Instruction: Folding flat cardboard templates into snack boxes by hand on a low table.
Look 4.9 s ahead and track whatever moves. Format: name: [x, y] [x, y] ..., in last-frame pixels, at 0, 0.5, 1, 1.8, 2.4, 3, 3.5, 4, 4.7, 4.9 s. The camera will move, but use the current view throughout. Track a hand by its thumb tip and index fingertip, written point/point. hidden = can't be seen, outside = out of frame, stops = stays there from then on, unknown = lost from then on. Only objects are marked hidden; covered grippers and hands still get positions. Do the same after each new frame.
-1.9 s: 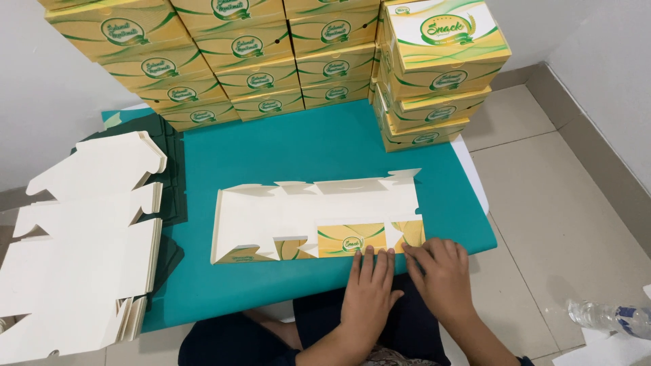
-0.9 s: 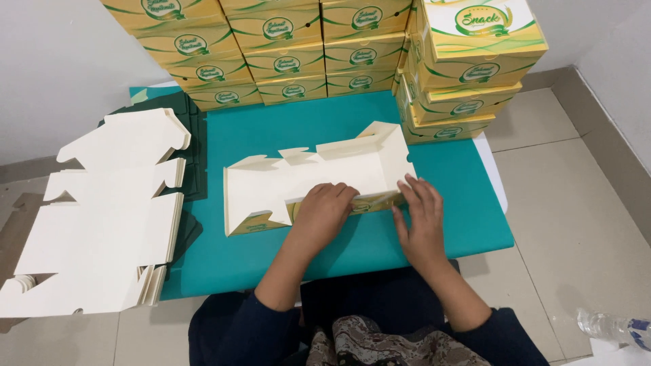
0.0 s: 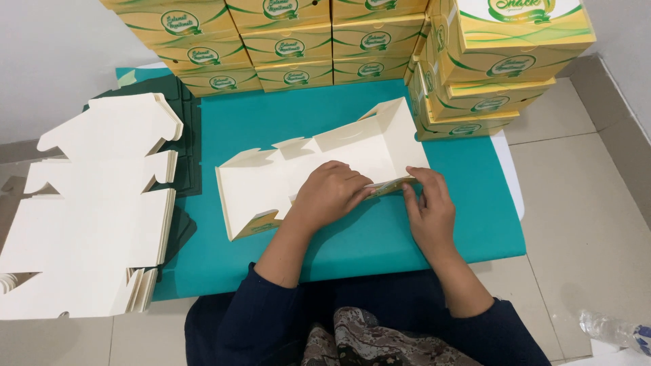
yellow cardboard snack box: [325, 167] [324, 166] [323, 168] [320, 174] [320, 172] [330, 164] [340, 166] [341, 140] [328, 143] [327, 144]
left hand: [372, 191]/[369, 185] [372, 188]/[370, 182] [376, 196]/[371, 187] [322, 222]/[317, 210] [337, 207]/[338, 209] [359, 197]/[362, 193] [347, 211]/[352, 207] [371, 224]/[361, 194] [325, 226]/[325, 189] [322, 212]/[320, 191]
right hand: [408, 184]/[408, 171] [410, 184]/[396, 173] [398, 187]/[381, 175] [397, 190]/[380, 178] [395, 194]/[381, 184] [394, 194]/[380, 183] [435, 184]/[439, 155] [424, 185]/[429, 156] [365, 192]/[357, 169] [351, 189]/[349, 181]

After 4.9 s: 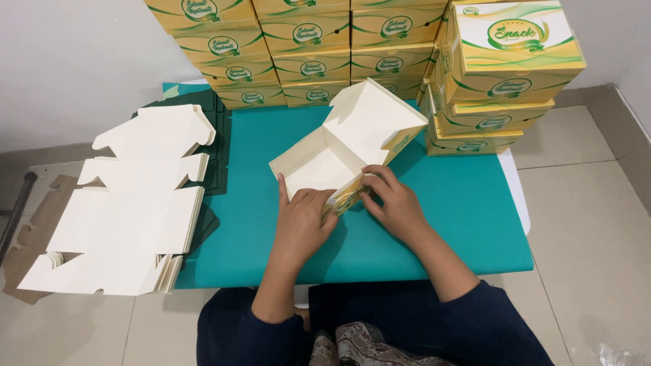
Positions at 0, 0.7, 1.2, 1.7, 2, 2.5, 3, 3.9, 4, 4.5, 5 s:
yellow cardboard snack box: [342, 150] [349, 152] [350, 152] [350, 151] [348, 151] [350, 151] [348, 150] [346, 173] [346, 173] [347, 172] [348, 191]
left hand: [334, 212]/[334, 193] [341, 209]/[338, 201] [343, 210]/[339, 202] [342, 210]/[338, 202] [335, 209]/[328, 191] [329, 212]/[334, 199] [332, 207]/[334, 203] [317, 190]/[303, 146] [315, 199]/[305, 158] [294, 168]/[303, 152] [312, 193]/[307, 153]
right hand: [362, 193]/[360, 186] [361, 192]/[360, 183] [360, 196]/[352, 185] [353, 203]/[347, 185] [352, 204]/[348, 186] [353, 204]/[349, 188] [349, 205]/[340, 189] [389, 190]/[391, 170] [390, 187]/[396, 165] [394, 115]/[392, 109] [393, 179]/[388, 152]

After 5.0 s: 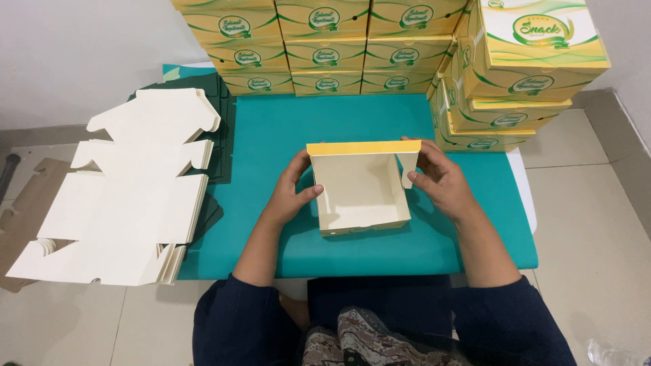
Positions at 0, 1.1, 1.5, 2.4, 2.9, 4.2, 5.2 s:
yellow cardboard snack box: [362, 186] [362, 187] [362, 189] [366, 179] [366, 172] [372, 168] outside
left hand: [326, 187]/[320, 145] [324, 186]/[320, 145] [321, 190]/[323, 147] [321, 186]/[318, 139] [315, 186]/[326, 149] [339, 197]/[319, 145] [327, 173]/[332, 158]
right hand: [408, 175]/[404, 147] [406, 179]/[405, 149] [405, 182]/[404, 151] [410, 181]/[409, 149] [413, 187]/[406, 155] [412, 195]/[406, 184] outside

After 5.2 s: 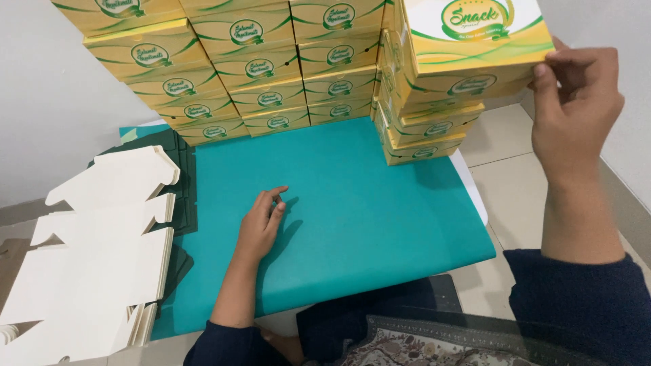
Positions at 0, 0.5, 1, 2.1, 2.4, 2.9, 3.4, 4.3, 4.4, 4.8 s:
yellow cardboard snack box: [473, 49] [458, 30] [448, 51] stops
flat white and yellow box template: [96, 247] [96, 247] [96, 247] [64, 272] [83, 255] [19, 253] [260, 230] [324, 212] [325, 212] [323, 207]
left hand: [282, 203]/[288, 189] [286, 206]/[293, 195] [309, 272]/[309, 250] [100, 351]/[98, 351] [74, 347]/[77, 348] outside [331, 299]/[330, 301] [358, 314]/[345, 274] [357, 312]/[344, 272] [345, 309]/[323, 264]
right hand: [543, 65]/[555, 58] [526, 43]/[534, 19] [362, 226]/[360, 202] [358, 231]/[360, 203] [359, 230]/[360, 204] [361, 229]/[363, 201] [389, 213]/[390, 191] [394, 240]/[396, 234] [389, 239]/[400, 224] [336, 301]/[335, 254]

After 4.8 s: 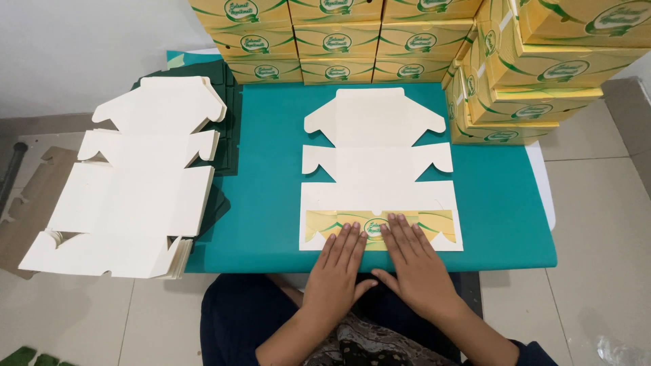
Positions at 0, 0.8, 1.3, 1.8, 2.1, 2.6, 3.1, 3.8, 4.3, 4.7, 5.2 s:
flat white and yellow box template: [376, 173] [374, 173] [377, 174] [379, 197] [376, 183] stops
left hand: [378, 281]/[365, 232] [368, 279]/[349, 233] [345, 256]/[351, 235] [380, 327]/[390, 317] [388, 268]/[379, 226] [381, 260]/[361, 215] [356, 254]/[331, 214] [371, 271]/[347, 218] stops
right hand: [371, 272]/[380, 225] [416, 253]/[443, 214] [388, 253]/[376, 231] [397, 249]/[397, 241] [387, 160]/[381, 155] [404, 237]/[405, 225] [346, 238]/[340, 219] [392, 235]/[378, 216] [382, 237]/[379, 218] [400, 236]/[396, 213] [402, 237]/[398, 218]

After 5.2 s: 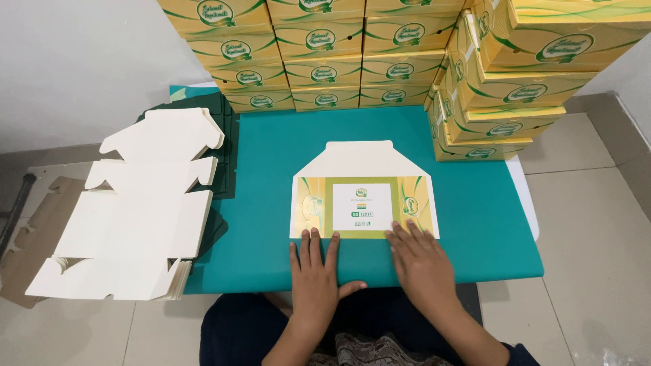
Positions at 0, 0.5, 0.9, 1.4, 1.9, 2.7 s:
flat white and yellow box template: [362, 197] [363, 201] [370, 209] [366, 202] stops
left hand: [368, 285]/[335, 232] [321, 239]/[284, 203] [322, 246]/[295, 222] [324, 229]/[285, 210] [363, 286]/[348, 249] [363, 293]/[346, 250]
right hand: [392, 251]/[387, 233] [421, 247]/[440, 211] [453, 240]/[462, 226] [375, 267]/[367, 245] [351, 263]/[351, 249] [356, 264]/[352, 251]

